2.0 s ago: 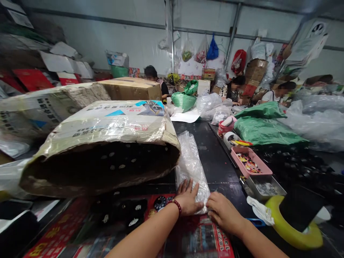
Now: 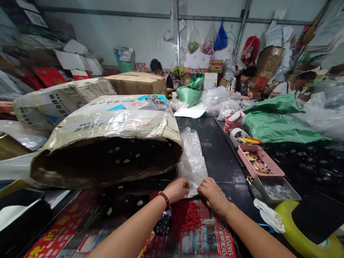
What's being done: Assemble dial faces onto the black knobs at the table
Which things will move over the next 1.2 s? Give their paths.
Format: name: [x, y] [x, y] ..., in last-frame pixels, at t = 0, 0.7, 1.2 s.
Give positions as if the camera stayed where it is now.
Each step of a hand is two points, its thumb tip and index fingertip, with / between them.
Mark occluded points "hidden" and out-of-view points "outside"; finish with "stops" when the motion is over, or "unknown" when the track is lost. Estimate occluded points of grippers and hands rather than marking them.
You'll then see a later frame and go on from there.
clear plastic bag: [192, 162] [205, 160] [204, 158]
left hand: [189, 191]/[189, 191] [200, 187]/[200, 188] [207, 178]/[210, 180]
right hand: [202, 193]/[199, 195] [210, 190]/[208, 190] [207, 185]/[203, 187]

